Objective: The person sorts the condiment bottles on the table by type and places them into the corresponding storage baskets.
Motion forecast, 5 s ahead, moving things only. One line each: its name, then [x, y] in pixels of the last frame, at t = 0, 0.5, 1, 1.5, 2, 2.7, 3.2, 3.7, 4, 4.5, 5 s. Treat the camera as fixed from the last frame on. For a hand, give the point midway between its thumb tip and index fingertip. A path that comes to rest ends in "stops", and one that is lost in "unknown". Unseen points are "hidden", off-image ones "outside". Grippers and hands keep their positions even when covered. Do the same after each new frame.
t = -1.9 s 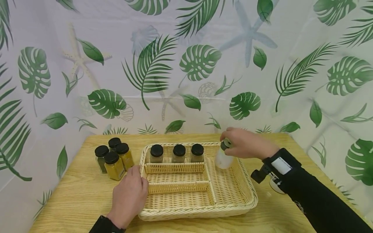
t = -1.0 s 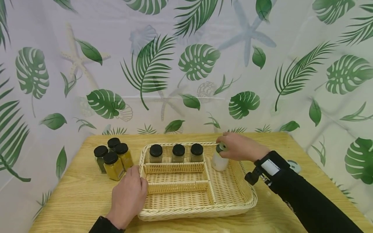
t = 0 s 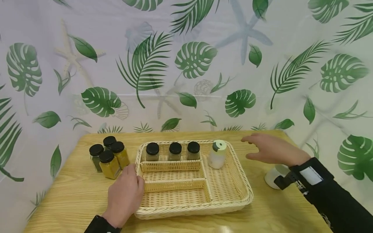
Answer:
shaker bottle with pale blue lid: [275, 177] [275, 177] [282, 174] [281, 174] [279, 175] [274, 170] [268, 165] [256, 163] [247, 164] [232, 170] [228, 177]
right hand: [244, 147] [265, 153] [277, 161] [277, 162] [276, 162] [272, 159] [267, 155] [258, 153] [249, 154] [234, 159] [230, 166]

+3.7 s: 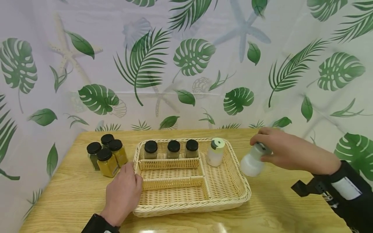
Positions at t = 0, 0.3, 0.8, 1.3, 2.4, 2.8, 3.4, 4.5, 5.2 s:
shaker bottle with pale blue lid: [254, 161] [245, 162] [231, 168] [226, 174] stops
left hand: [146, 164] [146, 164] [145, 164] [145, 164] [146, 163] [146, 163] [146, 163] [146, 163] [139, 155]
right hand: [256, 151] [247, 152] [233, 157] [228, 163] [223, 167] [226, 153] [236, 146] [233, 149] [231, 149]

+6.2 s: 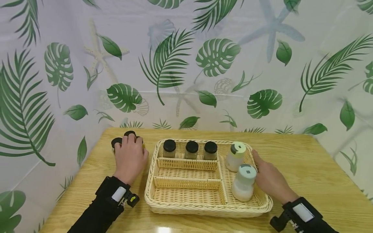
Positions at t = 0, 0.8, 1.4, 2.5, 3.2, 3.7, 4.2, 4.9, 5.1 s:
black-lidded jar of yellow spice: [141, 148] [144, 148] [146, 149] [163, 150] [195, 157] [205, 162] [213, 168] stops
left hand: [151, 144] [153, 142] [153, 142] [170, 139] [199, 152] [208, 155] [215, 161] stops

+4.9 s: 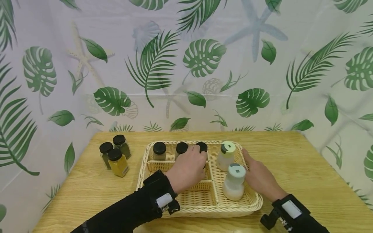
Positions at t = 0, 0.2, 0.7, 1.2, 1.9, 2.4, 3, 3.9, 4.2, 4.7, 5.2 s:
black-lidded jar of yellow spice: [118, 163] [118, 163] [118, 163] [118, 163] [118, 163] [119, 164] [121, 164] [127, 159] [132, 155] [145, 157] [160, 161]
left hand: [206, 162] [206, 161] [193, 153] [158, 146] [135, 148] [131, 149] [132, 150] [137, 145] [141, 142] [155, 143] [168, 150]

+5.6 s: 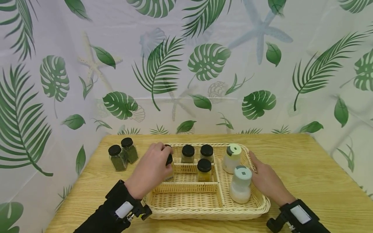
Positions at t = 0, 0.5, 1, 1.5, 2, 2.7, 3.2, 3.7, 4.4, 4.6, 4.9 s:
left hand: [177, 156] [180, 162] [180, 163] [175, 151] [154, 139] [143, 139] [141, 140] [142, 140] [143, 138] [146, 137] [149, 135]

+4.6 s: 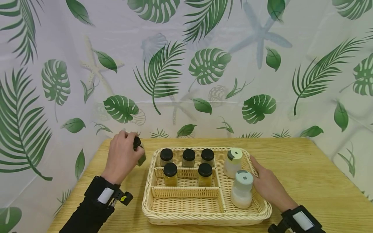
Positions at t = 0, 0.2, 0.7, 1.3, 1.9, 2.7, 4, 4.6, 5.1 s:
black-lidded jar of green herbs: [139, 151] [141, 151] [149, 152] [163, 159] [183, 172] [204, 184] [216, 200] stops
left hand: [147, 140] [149, 139] [156, 140] [169, 147] [189, 158] [208, 172] [217, 190] stops

